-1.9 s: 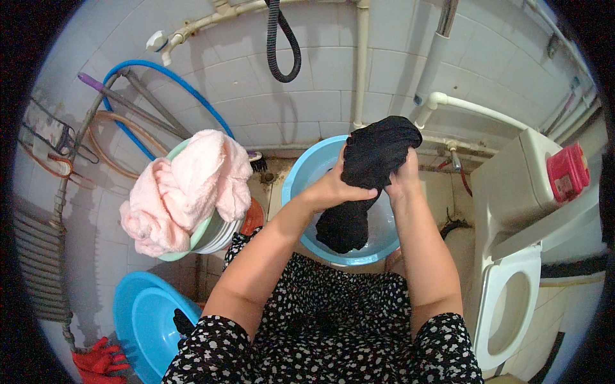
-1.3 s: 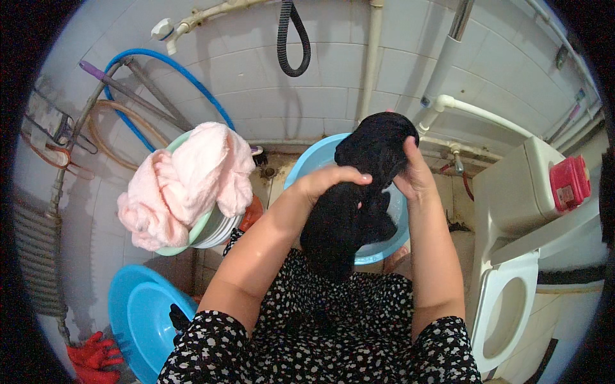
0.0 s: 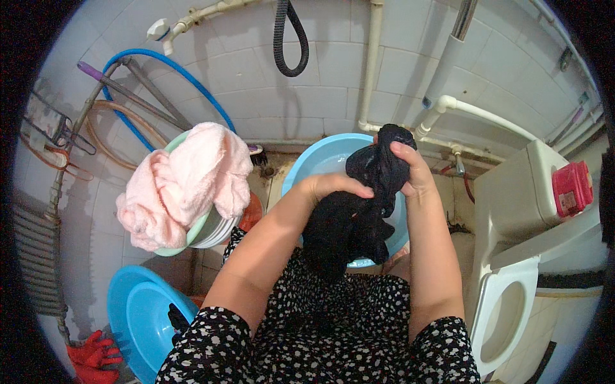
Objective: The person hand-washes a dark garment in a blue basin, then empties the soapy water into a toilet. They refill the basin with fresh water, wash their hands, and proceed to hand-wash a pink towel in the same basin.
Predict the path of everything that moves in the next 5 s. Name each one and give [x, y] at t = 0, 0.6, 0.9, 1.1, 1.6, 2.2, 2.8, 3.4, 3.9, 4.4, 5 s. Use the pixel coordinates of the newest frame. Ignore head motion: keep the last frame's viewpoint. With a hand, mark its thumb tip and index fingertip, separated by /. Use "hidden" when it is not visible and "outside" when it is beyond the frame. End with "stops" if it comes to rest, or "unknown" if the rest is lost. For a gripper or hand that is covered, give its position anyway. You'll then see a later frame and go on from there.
black garment: [361, 204] [357, 197] [339, 154] [342, 156] [360, 154] [372, 152] [106, 188] [143, 356] [165, 359] stops
fluffy pink towel: [185, 185] [185, 185] [185, 185] [185, 185] [185, 185] [185, 185] [185, 185] [185, 185] [185, 185] [158, 157] [382, 107]
left hand: [372, 197]/[381, 193] [377, 199]/[372, 178] [340, 138]/[347, 140] [332, 133]/[351, 137] [375, 171]/[368, 154] [373, 174]/[358, 148] [177, 186]/[143, 155] [147, 323]/[122, 308] [157, 229]/[144, 202] [40, 139]/[53, 114] unknown
right hand: [395, 146]/[382, 136] [381, 138]/[381, 135] [387, 145]/[369, 152] [392, 151]/[360, 156] [384, 148]/[365, 146] [383, 145]/[372, 143] [229, 164]/[213, 166] [138, 280]/[143, 270] [204, 213]/[205, 205] [219, 231]/[241, 195] [277, 162]/[305, 93]

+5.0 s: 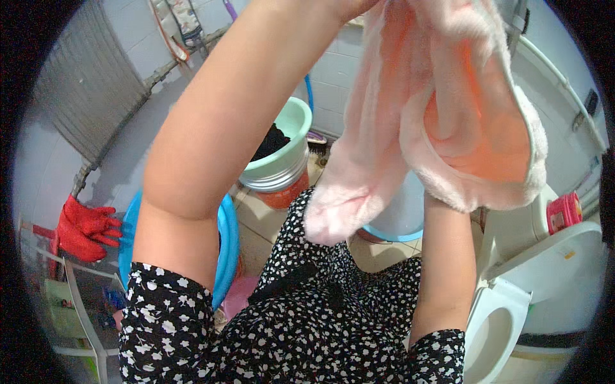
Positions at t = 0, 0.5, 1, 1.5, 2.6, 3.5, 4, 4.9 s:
fluffy pink towel: [432, 115] [389, 113] [256, 109] [253, 130] stops
light blue basin with M logo: [402, 211] [402, 211] [391, 196] [384, 202] [443, 282] outside outside outside
right hand: [383, 113]/[399, 95] [386, 99]/[394, 87] [407, 156]/[411, 150] [428, 218]/[434, 217] [518, 326]/[522, 310] unknown

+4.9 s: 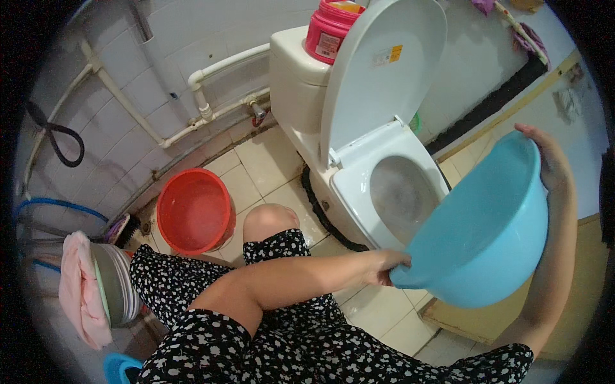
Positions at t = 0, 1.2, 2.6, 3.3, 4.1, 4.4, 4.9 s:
light blue basin with M logo: [476, 226] [168, 156] [170, 186] [177, 165] [171, 180] [175, 181] [177, 184]
left hand: [411, 264]/[413, 267] [143, 214]/[147, 203] [132, 217]/[134, 209] [138, 197]/[135, 192] [120, 206]/[123, 201] [128, 203]/[127, 200] [131, 205]/[131, 202]

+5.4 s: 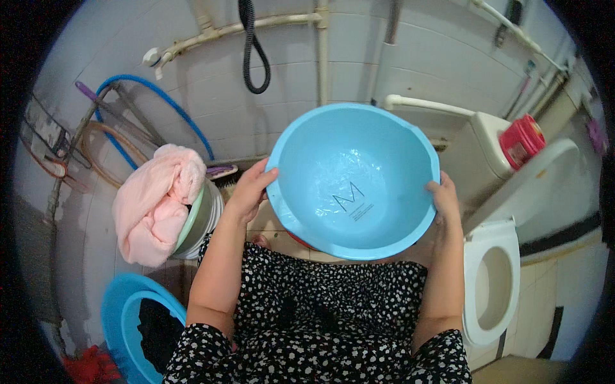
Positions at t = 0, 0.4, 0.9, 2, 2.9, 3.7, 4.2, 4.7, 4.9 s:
light blue basin with M logo: [353, 181] [467, 229] [540, 333] [580, 220] [322, 198] stops
left hand: [276, 169]/[282, 159] [367, 171]/[375, 136] [487, 310]/[483, 313] [460, 182]/[466, 161] [274, 193]/[274, 188] [304, 144]/[310, 144] [321, 130]/[331, 129] [315, 143]/[313, 141] [313, 146]/[309, 144]
right hand: [428, 185]/[428, 172] [541, 240]/[539, 223] unknown

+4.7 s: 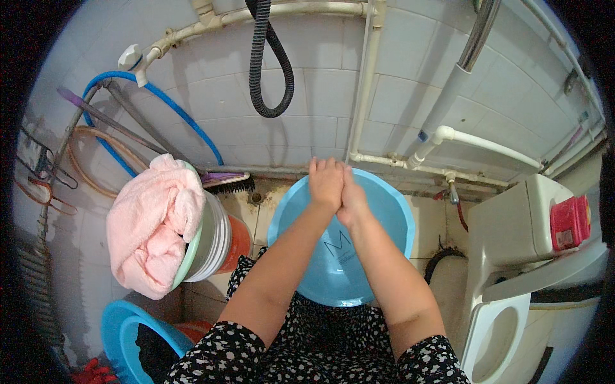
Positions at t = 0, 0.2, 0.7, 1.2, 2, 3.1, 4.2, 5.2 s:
left hand: [339, 169]/[337, 165] [337, 171]/[333, 166] [330, 152]/[333, 151] [351, 170]/[362, 170] [332, 150]/[342, 152] [339, 157]/[351, 160] [337, 159]/[345, 155] [197, 204]/[182, 160]
right hand: [349, 166]/[330, 166] [339, 168]/[324, 168] [342, 161]/[325, 160] [358, 157]/[357, 149] [346, 167]/[335, 164] [355, 158]/[341, 158] [377, 172]/[363, 167] [355, 184]/[347, 180]

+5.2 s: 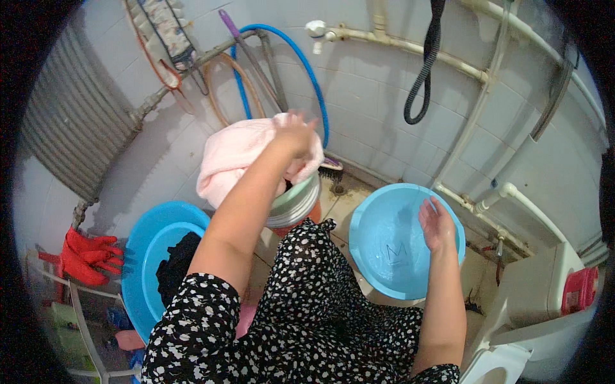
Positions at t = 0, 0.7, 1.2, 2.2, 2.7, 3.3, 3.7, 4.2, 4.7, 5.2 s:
fluffy pink towel: [248, 156] [263, 89] [495, 163] [410, 245] [415, 255] [418, 253] [414, 242] [410, 242] [416, 227] [416, 217]
left hand: [313, 160]/[316, 123] [199, 36]/[203, 25] outside [313, 224]/[306, 214] [307, 217]/[303, 217] [375, 303]/[377, 300] [396, 249]/[416, 223] [395, 225]/[404, 215] [422, 208]/[424, 186] [402, 177]/[409, 173]
right hand: [437, 201]/[430, 197] [416, 210]/[412, 203] [481, 229]/[468, 209] [445, 241]/[450, 229] [452, 277]/[455, 261] [427, 302]/[432, 287] [428, 282]/[442, 255] [438, 252]/[447, 240] [469, 216]/[473, 207] [456, 227]/[459, 220]

